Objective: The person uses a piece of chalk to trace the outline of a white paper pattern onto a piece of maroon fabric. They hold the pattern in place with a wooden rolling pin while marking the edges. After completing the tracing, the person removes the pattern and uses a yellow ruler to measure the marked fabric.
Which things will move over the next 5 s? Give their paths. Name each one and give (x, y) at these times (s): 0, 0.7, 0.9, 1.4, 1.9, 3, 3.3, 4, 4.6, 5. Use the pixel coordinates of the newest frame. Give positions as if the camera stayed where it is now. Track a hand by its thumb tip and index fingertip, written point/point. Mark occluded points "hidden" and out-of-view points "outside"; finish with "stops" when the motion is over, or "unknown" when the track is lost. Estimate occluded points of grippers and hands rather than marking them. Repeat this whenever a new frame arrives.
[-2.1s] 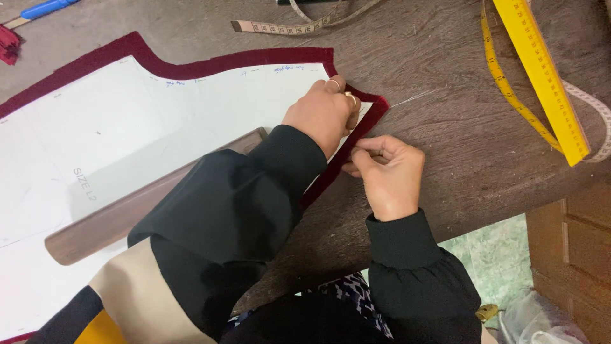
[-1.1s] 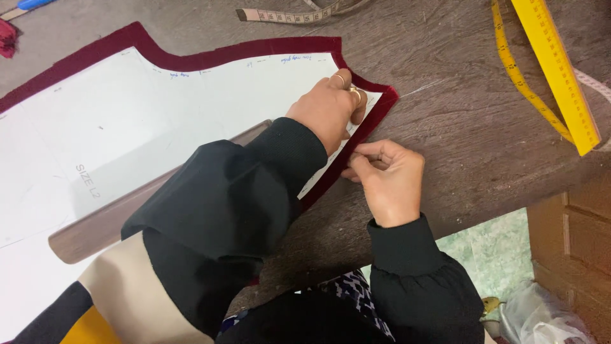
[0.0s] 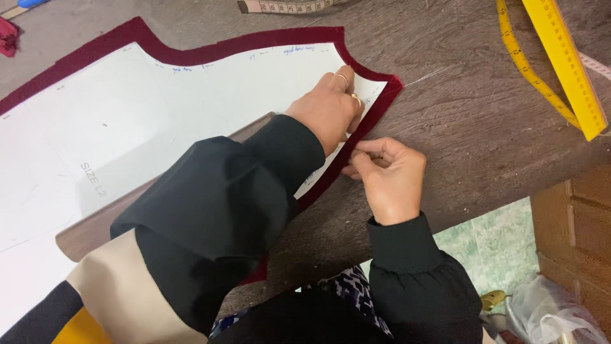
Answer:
left hand: (340, 138)/(344, 131) (336, 125)/(342, 134) (331, 136)/(341, 138) (328, 135)/(342, 137) (338, 131)/(341, 131) (343, 128)/(347, 127) (339, 140)/(351, 131) (334, 144)/(334, 146) (333, 157)/(331, 156) (327, 171)/(316, 175)
right hand: (354, 153)/(353, 149) (350, 160)/(348, 157) (351, 161)/(349, 158) (353, 156)/(352, 154) (344, 169)/(341, 165) (343, 169)/(342, 168) (336, 179)/(334, 178) (343, 174)/(340, 170) (340, 183)/(338, 177) (344, 183)/(344, 176)

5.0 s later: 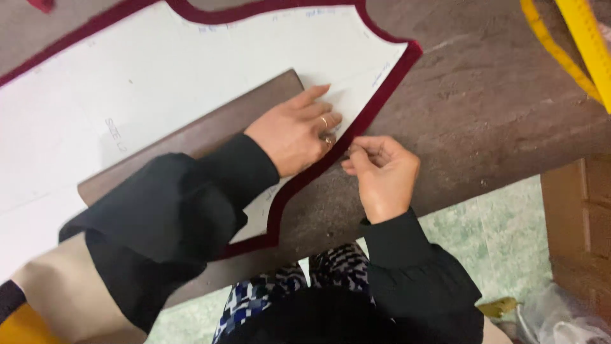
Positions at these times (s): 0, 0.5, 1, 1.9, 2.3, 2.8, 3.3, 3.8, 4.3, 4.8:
left hand: (337, 134)/(325, 140) (333, 139)/(329, 142) (330, 141)/(326, 142) (332, 141)/(328, 143) (332, 141)/(328, 143) (327, 142)/(320, 148) (326, 143)/(319, 148) (322, 156)/(311, 163) (309, 154)/(303, 162) (307, 150)/(299, 159)
right hand: (354, 151)/(353, 145) (347, 152)/(350, 146) (349, 150)/(352, 145) (349, 149)/(351, 144) (340, 163)/(339, 154) (343, 161)/(344, 154) (337, 165)/(338, 157) (333, 172)/(333, 166) (333, 170)/(335, 163) (326, 176)/(327, 169)

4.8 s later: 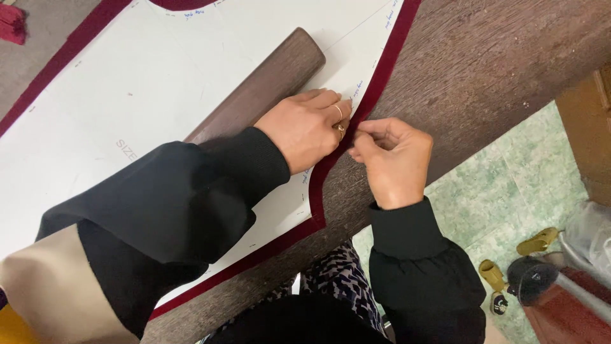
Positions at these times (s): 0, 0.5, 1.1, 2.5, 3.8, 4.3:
left hand: (335, 112)/(327, 125) (338, 120)/(335, 129) (340, 113)/(332, 134) (337, 110)/(339, 129) (333, 118)/(344, 126) (333, 121)/(344, 118)
right hand: (359, 137)/(357, 130) (359, 137)/(361, 130) (360, 136)/(361, 130) (356, 144)/(356, 137) (345, 154)/(346, 148) (341, 160)/(340, 152)

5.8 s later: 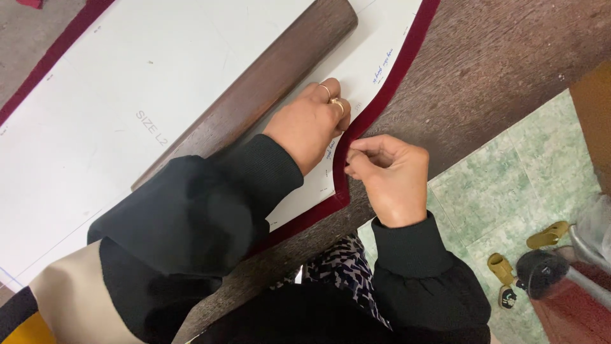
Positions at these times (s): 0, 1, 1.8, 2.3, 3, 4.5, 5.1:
white chalk piece: hidden hidden hidden hidden hidden (347, 187) (360, 182)
left hand: (337, 133)/(336, 130) (328, 148)/(331, 131) (327, 166)/(332, 130) (328, 163)/(332, 131) (325, 162)/(329, 144) (319, 205)/(321, 193) (314, 201)/(319, 195)
right hand: (351, 157)/(349, 148) (343, 167)/(340, 158) (348, 166)/(343, 156) (345, 171)/(343, 162) (345, 181)/(340, 177) (351, 194)/(352, 179) (360, 187)/(362, 177)

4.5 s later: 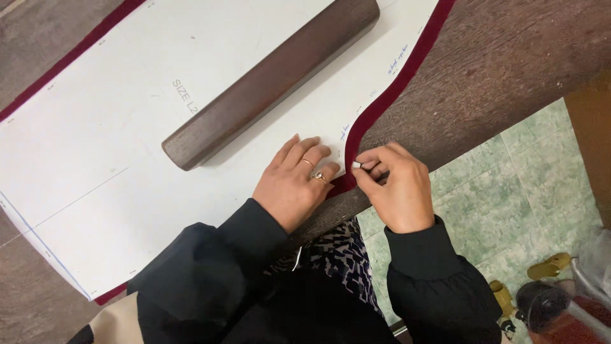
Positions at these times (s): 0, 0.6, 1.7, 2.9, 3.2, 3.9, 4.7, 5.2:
white chalk piece: (357, 165) (368, 161) (363, 158) (396, 135) (401, 122) (502, 26) outside outside
dark wooden bar weight: (271, 81) (271, 81) (271, 81) (263, 87) (257, 95) (210, 21) outside outside
left hand: (329, 182)/(333, 168) (325, 176)/(330, 170) (333, 178)/(340, 170) (271, 128)/(262, 67) (268, 120)/(255, 62) (235, 50)/outside outside outside
right hand: (360, 172)/(362, 158) (369, 167)/(372, 157) (366, 162)/(366, 153) (413, 139)/(405, 129) (422, 121)/(412, 116) (544, 3)/outside outside outside

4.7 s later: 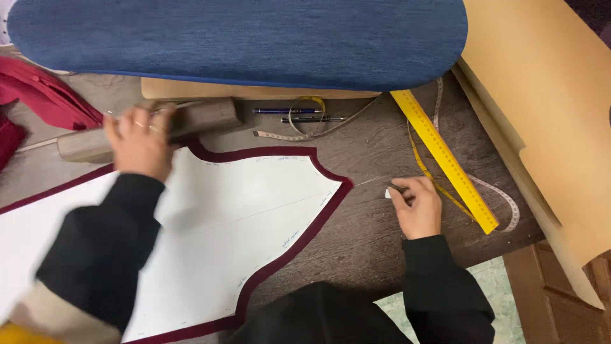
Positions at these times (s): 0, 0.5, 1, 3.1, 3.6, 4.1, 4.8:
white paper pattern: (172, 244) (172, 244) (165, 245) hidden hidden (6, 215) (6, 215)
dark wooden bar weight: (151, 130) (149, 134) (145, 130) (171, 116) stops
left hand: (174, 151)/(169, 104) (251, 196)/(258, 171) (139, 144)/(142, 123) outside unknown
right hand: (391, 191)/(393, 184) (353, 182)/(349, 177) (343, 185)/(342, 180) (293, 207)/(288, 202) (343, 253)/(338, 246) (372, 213)/(371, 213) (379, 196)/(378, 195)

